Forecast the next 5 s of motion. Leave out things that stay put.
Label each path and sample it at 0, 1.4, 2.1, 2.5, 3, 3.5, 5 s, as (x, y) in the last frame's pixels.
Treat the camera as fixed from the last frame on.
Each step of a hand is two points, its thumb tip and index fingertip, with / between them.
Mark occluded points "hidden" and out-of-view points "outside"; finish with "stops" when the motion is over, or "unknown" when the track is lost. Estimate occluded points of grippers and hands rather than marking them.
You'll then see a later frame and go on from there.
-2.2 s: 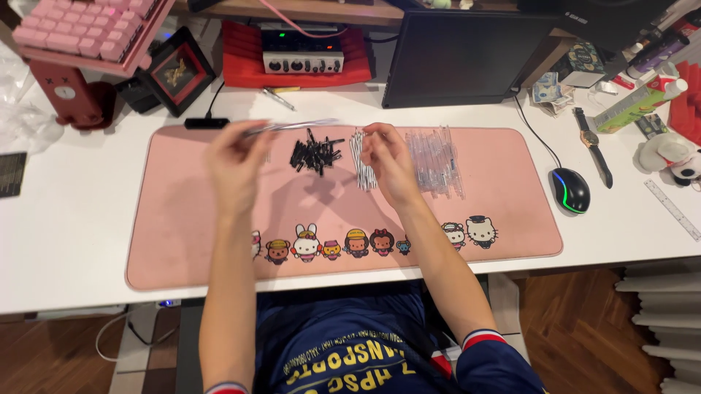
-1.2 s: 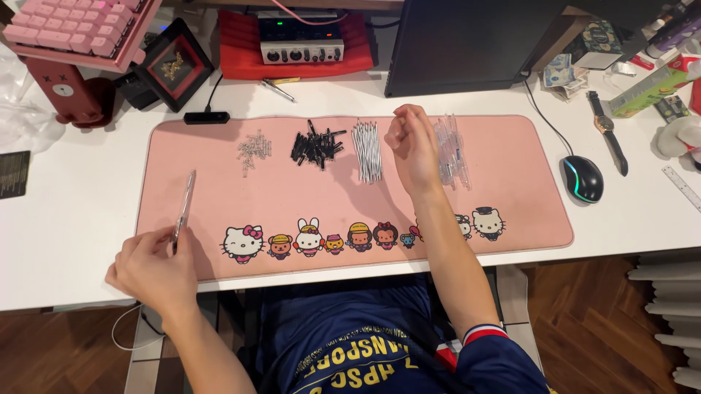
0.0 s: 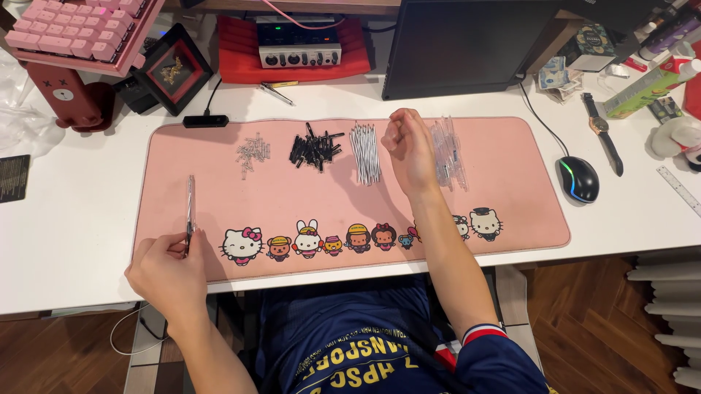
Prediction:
clear pen with black end: (189, 216) (177, 218) (164, 216) (164, 216) (164, 216) (168, 225) (199, 215)
left hand: (192, 235)/(189, 239) (188, 236)/(167, 240) (277, 206)/(275, 199) (307, 216)/(300, 217) (268, 215)/(269, 213) (180, 232)/(172, 234) (340, 176)/(343, 152)
right hand: (406, 115)/(394, 121) (412, 113)/(399, 120) (455, 142)/(465, 138) (484, 169)/(493, 165) (475, 161)/(478, 160) (462, 155)/(463, 155) (352, 177)/(346, 161)

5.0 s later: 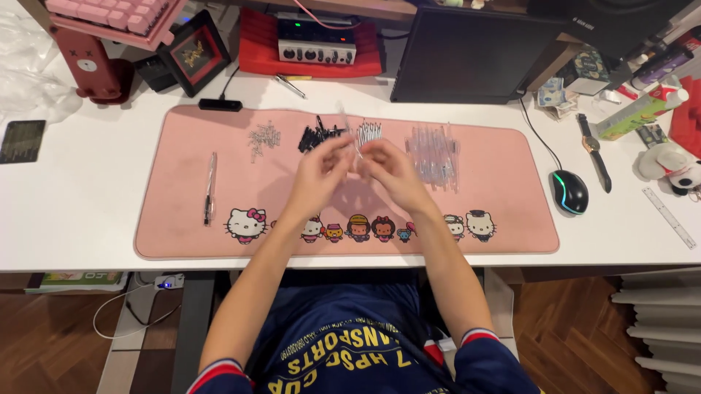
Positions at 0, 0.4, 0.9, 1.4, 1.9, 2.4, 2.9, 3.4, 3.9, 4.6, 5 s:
clear pen barrel: (350, 134) (338, 148) (333, 149) (293, 159) (308, 202) (306, 199) (320, 161) (333, 145) (319, 131) (331, 139) (342, 149)
small pen spring: hidden hidden hidden hidden hidden hidden hidden (381, 115) (377, 116) (366, 127) hidden
left hand: (353, 156)/(357, 135) (343, 155)/(344, 154) (332, 146)/(337, 143) (315, 186)/(320, 188) (312, 217)/(322, 218) (307, 212)/(319, 215) (325, 158)/(333, 168) (334, 152)/(342, 139) (321, 133)/(320, 126) (336, 146)/(335, 138) (345, 161)/(347, 154)
right hand: (362, 161)/(358, 146) (355, 184)/(352, 174) (376, 161)/(368, 156) (302, 136)/(300, 127) (250, 148)/(261, 155) (246, 159)/(258, 162) (326, 124)/(326, 114) (387, 113)/(388, 107) (386, 115)/(383, 112) (370, 128)/(367, 122) (369, 127)/(361, 120)

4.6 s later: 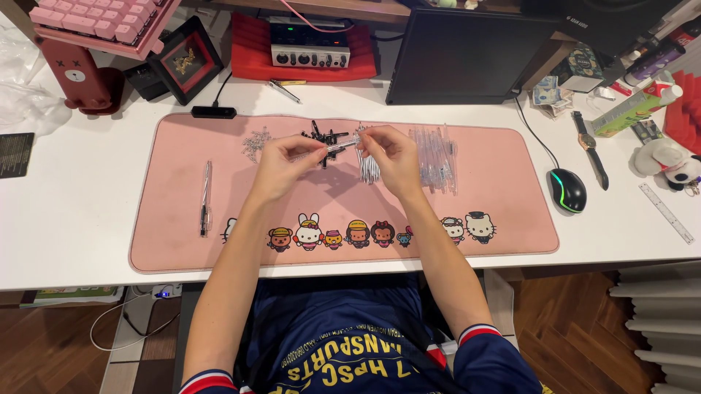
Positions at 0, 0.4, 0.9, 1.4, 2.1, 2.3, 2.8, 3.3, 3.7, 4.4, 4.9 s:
clear pen barrel: (324, 150) (335, 160) (328, 146) (299, 133) stops
white ink refill: hidden hidden hidden hidden hidden hidden hidden (378, 121) (377, 119) (392, 127) (383, 130)
left hand: (329, 157)/(328, 149) (339, 173)/(341, 165) (324, 156)/(331, 150) (296, 133)/(304, 131) (298, 134)/(304, 133) (299, 133)/(305, 131) (301, 136)/(306, 133) (295, 134)/(301, 124) (298, 141)/(309, 126) (291, 127)/(309, 124) (295, 129)/(312, 126)
right hand: (364, 138)/(360, 132) (362, 137)/(354, 130) (380, 130)/(374, 103) (347, 154)/(346, 141) (361, 157)/(365, 144) (365, 157)/(365, 143) (373, 159)/(367, 142) (378, 139)/(365, 133) (375, 142)/(364, 123) (392, 123)/(383, 123) (384, 126)/(375, 126)

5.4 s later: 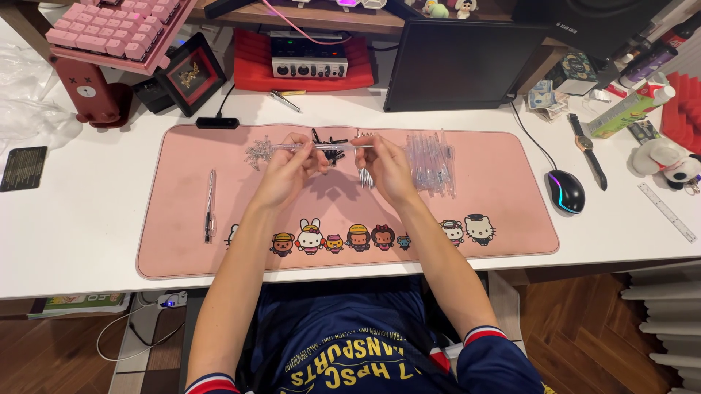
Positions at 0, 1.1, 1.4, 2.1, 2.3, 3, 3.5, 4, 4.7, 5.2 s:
clear pen barrel: (310, 147) (316, 152) (315, 147) (320, 153) (322, 150) (299, 137) (297, 139) (301, 139) stops
white ink refill: (353, 147) (345, 153) (343, 146) (336, 153) (334, 150) hidden hidden hidden hidden hidden
black pen clicker piece: hidden hidden hidden hidden hidden hidden hidden (384, 117) (366, 127) (364, 140)
left hand: (308, 143)/(312, 140) (322, 154)/(324, 147) (317, 150)/(319, 143) (325, 156)/(326, 148) (323, 153)/(324, 146) (297, 140)/(298, 135) (293, 140)/(296, 136) (294, 140)/(298, 134) (301, 141)/(303, 136) (300, 141)/(303, 136)
right hand: (379, 138)/(356, 140) (372, 141)/(360, 147) (385, 133)/(362, 143) (371, 140)/(352, 147) (374, 136)/(347, 153) (321, 163)/(330, 156) (328, 146)/(335, 149) (372, 132)/(374, 131) (380, 129)/(387, 114) (378, 130)/(380, 126)

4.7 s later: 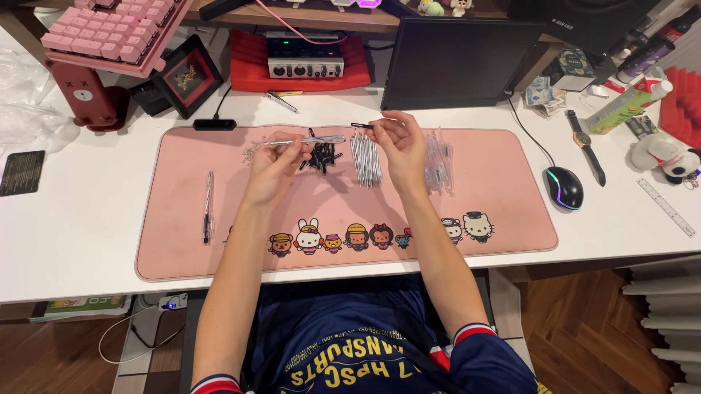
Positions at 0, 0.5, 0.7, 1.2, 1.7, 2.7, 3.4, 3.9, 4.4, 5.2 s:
clear pen barrel: (301, 141) (301, 141) (305, 142) (309, 143) (313, 145) (313, 147) (317, 148) (318, 150) (317, 153) (310, 145)
black pen clicker piece: (363, 126) (360, 140) (364, 140) (364, 137) (360, 138) (353, 143) (351, 144) (350, 147) (351, 150) (349, 139)
left hand: (298, 142)/(300, 136) (297, 141)/(300, 136) (301, 143)/(302, 137) (303, 145)/(304, 143) (306, 147)/(306, 146) (308, 147)/(307, 148) (312, 148)/(312, 151) (314, 149)/(312, 151) (314, 153)/(312, 155) (306, 144)/(303, 148)
right hand: (377, 128)/(383, 113) (375, 129)/(377, 125) (380, 127)/(380, 127) (382, 125)/(381, 124) (375, 131)/(376, 128) (368, 132)/(360, 134) (366, 135)/(346, 135) (367, 138)/(343, 139) (368, 140)/(347, 142) (363, 137)/(360, 132)

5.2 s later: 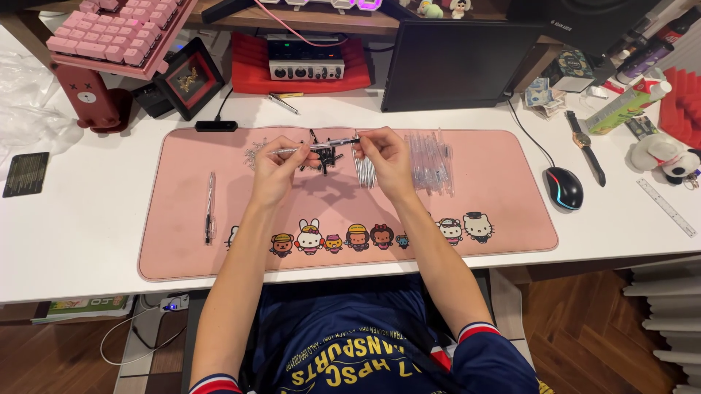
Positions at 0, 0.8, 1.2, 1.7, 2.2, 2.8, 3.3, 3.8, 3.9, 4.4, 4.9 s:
black pen clicker piece: (349, 141) (350, 146) (349, 144) (353, 139) (351, 140) (345, 145) (345, 143) (349, 147) (351, 146) (349, 151) (329, 174)
left hand: (306, 146)/(304, 150) (316, 154)/(313, 153) (308, 148)/(306, 150) (299, 143)/(299, 147) (300, 143)/(299, 146) (313, 148)/(311, 150) (312, 146)/(310, 148) (311, 148)/(310, 152) (315, 150)/(312, 152) (318, 154)/(315, 156) (309, 146)/(308, 144)
right hand: (363, 139)/(360, 134) (364, 140)/(361, 141) (362, 139)/(359, 138) (367, 136)/(366, 135) (365, 140)/(364, 136) (358, 143)/(357, 136) (361, 142)/(355, 134) (365, 143)/(334, 139) (368, 140)/(332, 140) (367, 146)/(336, 144) (336, 171)/(323, 158)

